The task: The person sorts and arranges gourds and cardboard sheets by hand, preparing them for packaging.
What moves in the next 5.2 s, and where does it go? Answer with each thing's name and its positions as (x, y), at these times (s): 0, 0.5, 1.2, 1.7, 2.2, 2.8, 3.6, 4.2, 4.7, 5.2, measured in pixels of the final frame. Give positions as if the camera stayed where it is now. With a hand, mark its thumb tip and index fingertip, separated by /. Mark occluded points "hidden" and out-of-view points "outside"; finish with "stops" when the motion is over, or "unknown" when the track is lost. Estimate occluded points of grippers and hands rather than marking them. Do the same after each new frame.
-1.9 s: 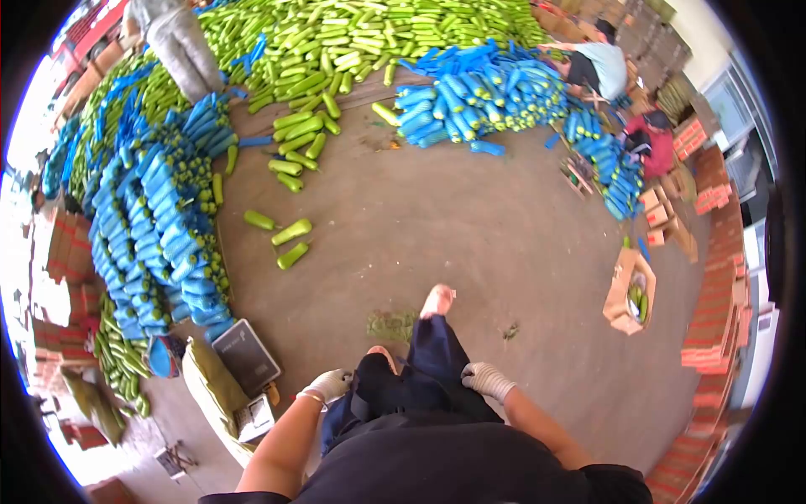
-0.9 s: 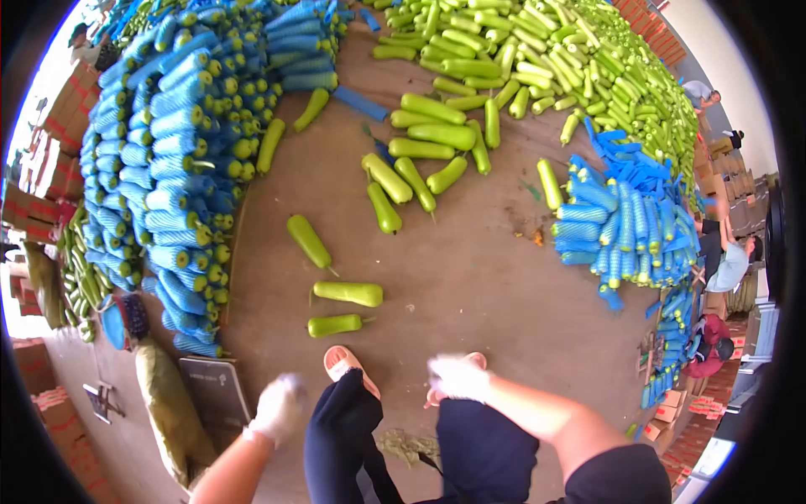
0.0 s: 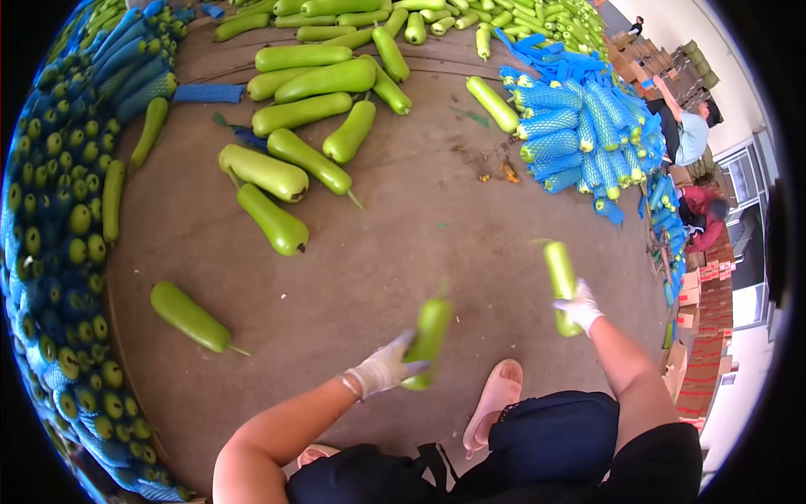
short green gourd: (427, 343) (503, 354) (584, 359) stops
light green gourd: (563, 287) (568, 296) (574, 308) (574, 308) (574, 308) (574, 308) (574, 308) (574, 308) hidden hidden
thick green gourd with stem: (190, 316) (191, 317) (359, 325) (532, 267) (569, 262) (569, 262) (569, 262) (569, 262) hidden hidden
tapered green gourd: (272, 219) (272, 219) (537, 283) (599, 271) stops
curved green gourd: (349, 131) (349, 131) (349, 131) (349, 131) (349, 131) (349, 131) (507, 227) (577, 214) stops
pale thick gourd: (263, 171) (263, 171) (263, 171) (263, 171) (263, 171) (262, 177) (255, 190) (254, 194) (298, 171) (552, 233)
long green gourd with stem: (310, 161) (310, 161) (310, 161) (310, 161) (310, 161) (310, 161) (310, 161) (295, 167) (450, 154) (605, 270)
left hand: (421, 366)/(406, 338) (203, 304)/(156, 305) (376, 330)/(347, 280) (571, 269)/(552, 228) (495, 222)/(503, 205) (254, 186)/(280, 151) (255, 174)/(272, 158) (257, 179)/(276, 159) (332, 146)/(328, 140) (576, 210)/(569, 207)
right hand: (557, 306)/(571, 288) (344, 263)/(349, 216) (541, 301)/(547, 284) (591, 279)/(592, 284) (599, 282)/(601, 290) (392, 152)/(377, 134) (483, 179)/(489, 165) (309, 179)/(311, 152) (463, 156)/(459, 158) (597, 264)/(599, 274)

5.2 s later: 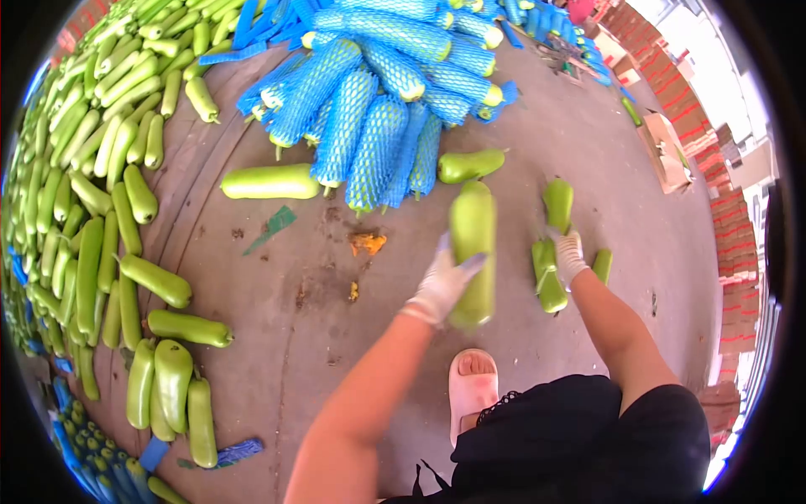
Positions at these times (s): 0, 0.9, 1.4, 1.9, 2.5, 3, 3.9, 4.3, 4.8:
pale thick gourd: (471, 253) (467, 221) stops
long green gourd with stem: (558, 208) (530, 214) (530, 214) (530, 214) (530, 214) (530, 214) hidden hidden hidden
bunch of five green gourds: (170, 393) (170, 393) (181, 394) (203, 413) (240, 431) (443, 311) (560, 219) stops
left hand: (484, 263)/(469, 240) (125, 384)/(128, 389) (139, 384)/(141, 372) (144, 404)/(160, 396) (187, 450)/(205, 437) (403, 366)/(411, 325) (361, 364)/(356, 340) (227, 497)/(211, 485) outside
right hand: (547, 228)/(555, 223) (213, 437)/(226, 425) (192, 410)/(213, 404) (211, 413)/(218, 405) (231, 422)/(242, 411) (524, 296)/(486, 289) (598, 213)/(593, 206) (334, 348)/(297, 336) (247, 459)/(217, 440)

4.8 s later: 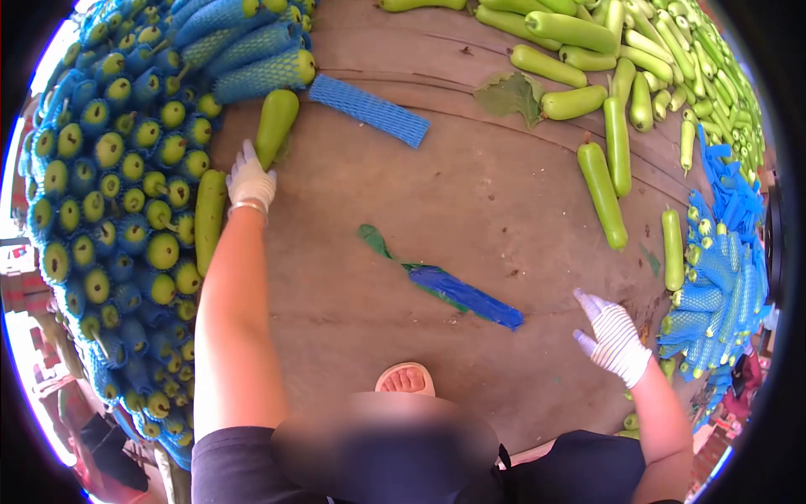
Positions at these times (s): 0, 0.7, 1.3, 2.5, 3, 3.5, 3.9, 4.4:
slender curved green gourd: (275, 127) (456, 292) (634, 370) (654, 398) stops
slender blemished gourd: (209, 220) (210, 213) (452, 290) (647, 418) stops
straight green gourd: (602, 194) (602, 194) (602, 194) (602, 194) (602, 194) (571, 221) (611, 276) (669, 395)
long green gourd with stem: (617, 145) (617, 145) (617, 145) (617, 145) (617, 145) (617, 150) (683, 356) (656, 453)
left hand: (275, 174)/(249, 142) (217, 246)/(192, 235) (448, 333)/(445, 320) (654, 350)/(650, 341) (611, 210)/(634, 190) (568, 212)/(591, 196) (629, 291)/(610, 281) (679, 409)/(670, 403)
right hand: (579, 336)/(581, 291) (454, 286)/(449, 282) (639, 387)/(643, 367) (635, 423)/(646, 416) (665, 373)/(669, 358) (626, 181)/(626, 175) (685, 390)/(669, 374) (649, 460)/(643, 456)

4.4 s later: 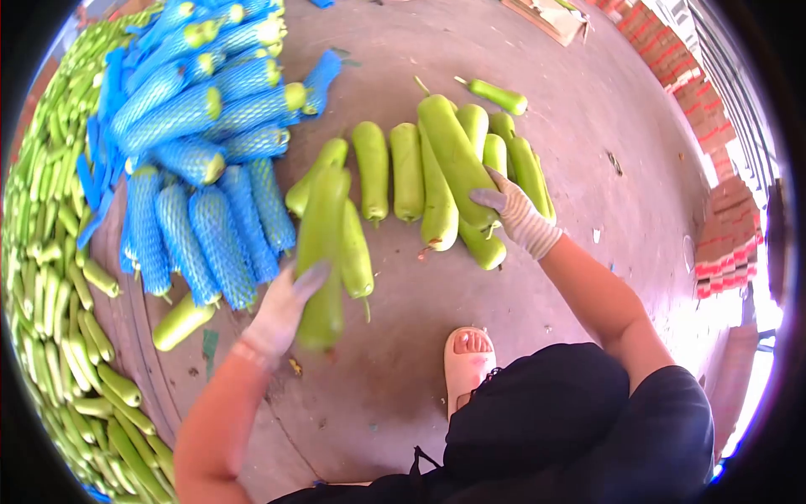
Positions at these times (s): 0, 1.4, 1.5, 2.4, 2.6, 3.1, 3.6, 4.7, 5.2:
light green scarred gourd: (179, 468) (179, 468) (178, 468) (178, 453) (177, 453) outside outside outside (200, 502)
left hand: (322, 267)/(329, 265) outside outside outside outside outside outside outside outside
right hand: (473, 191)/(470, 171) (202, 475)/(190, 487) (202, 470)/(189, 480) (195, 462)/(186, 474) (193, 462)/(185, 474) outside outside outside outside/(212, 503)

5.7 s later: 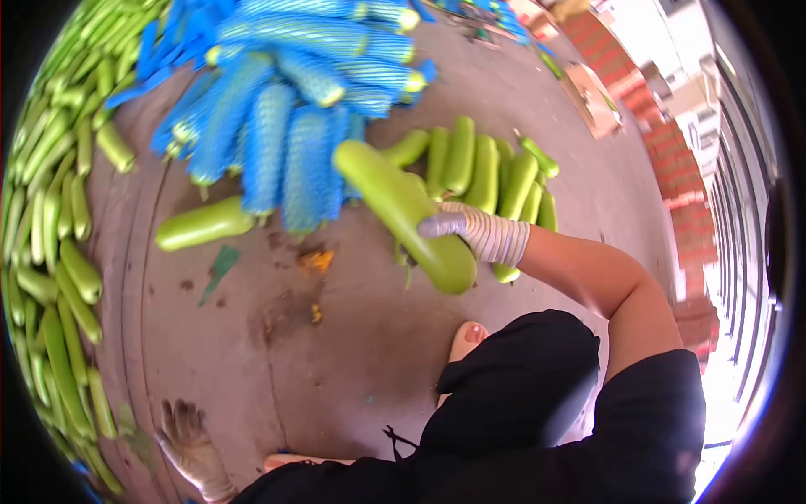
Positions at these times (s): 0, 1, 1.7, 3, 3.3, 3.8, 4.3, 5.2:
light green scarred gourd: (404, 215) (505, 174) (505, 174) hidden hidden hidden hidden hidden
left hand: (156, 433)/(164, 402) (408, 432)/(437, 375) (400, 503)/(382, 480) unknown
right hand: (422, 228)/(403, 228) (505, 384)/(470, 337) (421, 434)/(436, 415) unknown

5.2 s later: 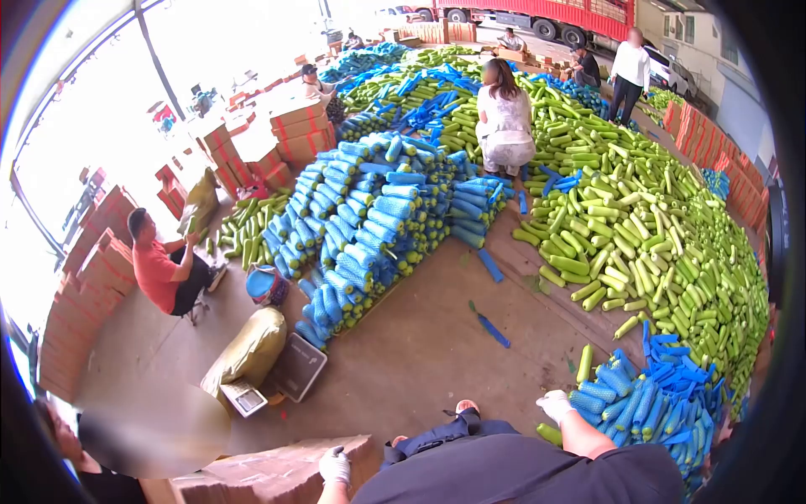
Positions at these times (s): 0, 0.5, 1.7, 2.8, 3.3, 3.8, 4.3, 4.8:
left hand: (340, 454)/(342, 449) (353, 467)/(337, 459) outside outside outside outside outside outside
right hand: (537, 403)/(541, 407) (534, 397)/(541, 401) (507, 373)/(504, 371) (496, 474)/(497, 468) (495, 476)/(499, 477) (416, 412)/(417, 411) (443, 416)/(444, 415) (451, 437)/(451, 435)

